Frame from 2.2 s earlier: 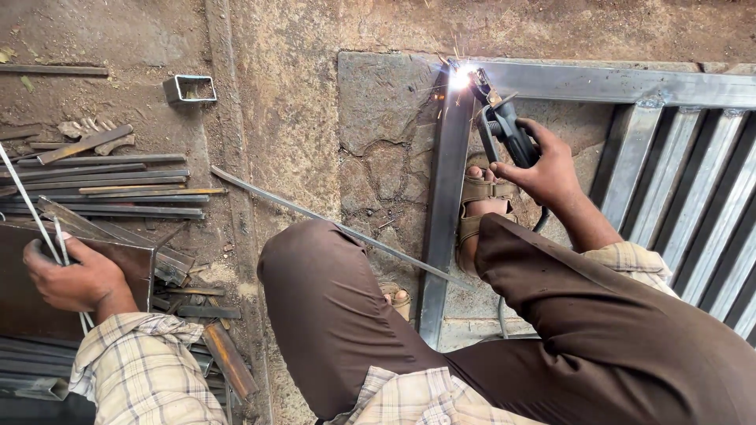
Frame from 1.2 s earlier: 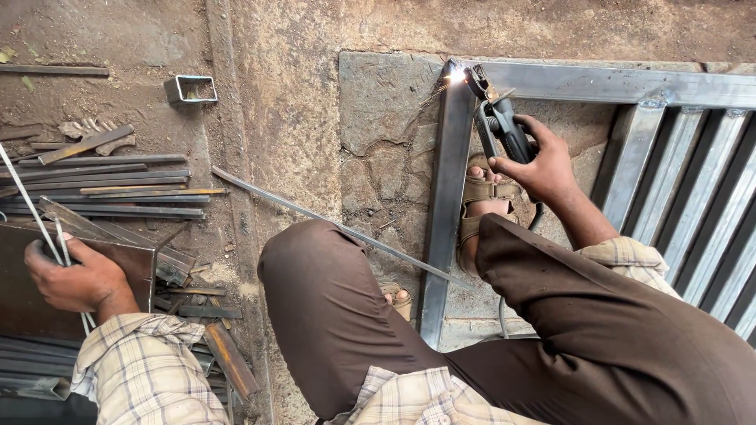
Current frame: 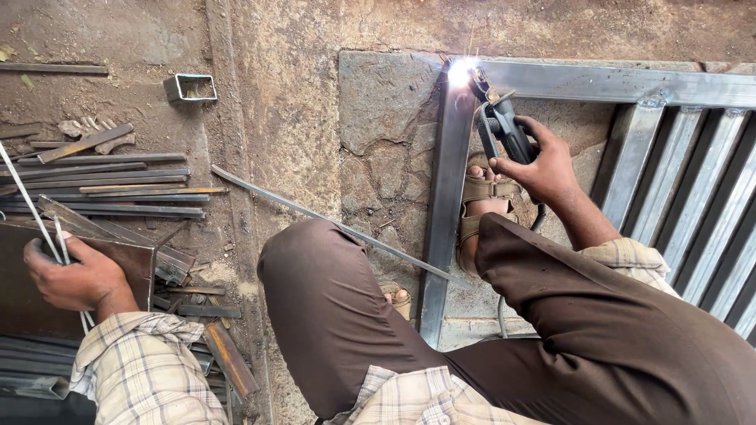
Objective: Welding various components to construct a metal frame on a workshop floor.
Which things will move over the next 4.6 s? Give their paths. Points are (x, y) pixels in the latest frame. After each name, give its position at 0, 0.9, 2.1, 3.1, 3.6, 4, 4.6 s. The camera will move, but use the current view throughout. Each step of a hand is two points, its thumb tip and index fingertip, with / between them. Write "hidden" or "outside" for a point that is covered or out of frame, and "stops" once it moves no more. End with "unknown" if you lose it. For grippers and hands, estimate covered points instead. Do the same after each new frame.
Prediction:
black electrode holder: (502, 114) (502, 117) (545, 175) (530, 171) (517, 162) (510, 173) (506, 171)
thin grey welding rod: (43, 227) (43, 230) (15, 208) (306, 129) (372, 111) (390, 128) (389, 129)
thin grey welding rod: (74, 284) (75, 287) (63, 282) (209, 178) (300, 113) (300, 116) (295, 120)
left hand: (69, 241)/(40, 244) (69, 244)/(41, 247) (57, 241)/(32, 248) (287, 160)/(281, 149) (356, 120)/(373, 115) (392, 136)/(358, 133) (395, 135)/(357, 133)
right hand: (494, 165)/(516, 119) (494, 164)/(516, 120) (548, 209)/(570, 175) (524, 211)/(517, 183) (512, 205)/(504, 167) (505, 214)/(498, 181) (502, 211)/(497, 176)

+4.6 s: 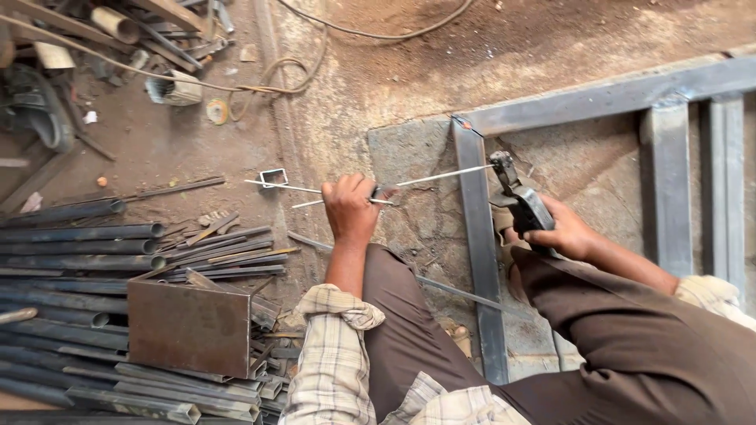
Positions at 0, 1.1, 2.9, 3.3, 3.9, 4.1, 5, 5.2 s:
black electrode holder: (523, 201) (521, 200) hidden hidden (658, 238) (657, 235) (666, 244) (686, 232)
thin grey welding rod: (393, 185) (402, 186) hidden hidden (542, 169) (540, 164) (544, 170) (559, 156)
thin grey welding rod: (320, 192) (332, 186) hidden hidden (612, 317) (612, 314) (620, 321) (623, 322)
left hand: (398, 189)/(370, 193) (406, 192)/(384, 189) (672, 278)/(658, 263) (696, 309)/(677, 297) (679, 270)/(669, 264) (677, 268)/(669, 262) (676, 267)/(676, 268) (683, 271)/(682, 274)

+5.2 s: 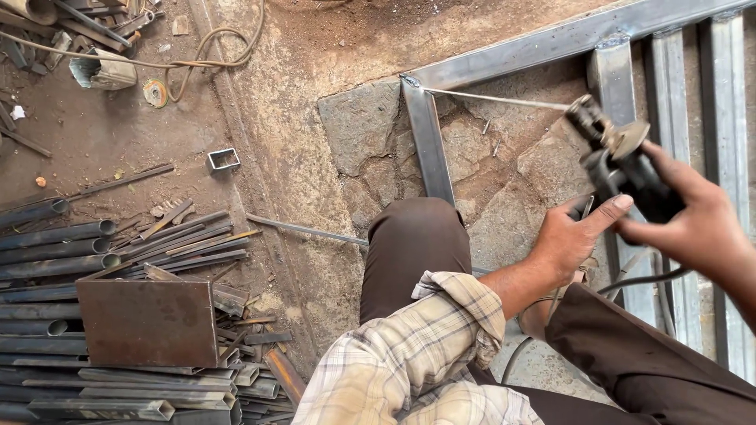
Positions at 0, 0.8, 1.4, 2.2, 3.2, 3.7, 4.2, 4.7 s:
black electrode holder: (622, 163) (605, 176) (611, 176) (607, 176) (603, 172) stops
thin grey welding rod: (496, 99) (486, 114) (497, 118) (493, 118) (489, 115) stops
left hand: (621, 203)/(623, 208) (612, 198)/(618, 202) (617, 200)/(622, 206) (614, 199)/(620, 203) (610, 195)/(616, 197) stops
right hand: (618, 227)/(637, 154) (610, 236)/(627, 166) (614, 237)/(629, 167) (611, 236)/(626, 166) (607, 234)/(621, 163) stops

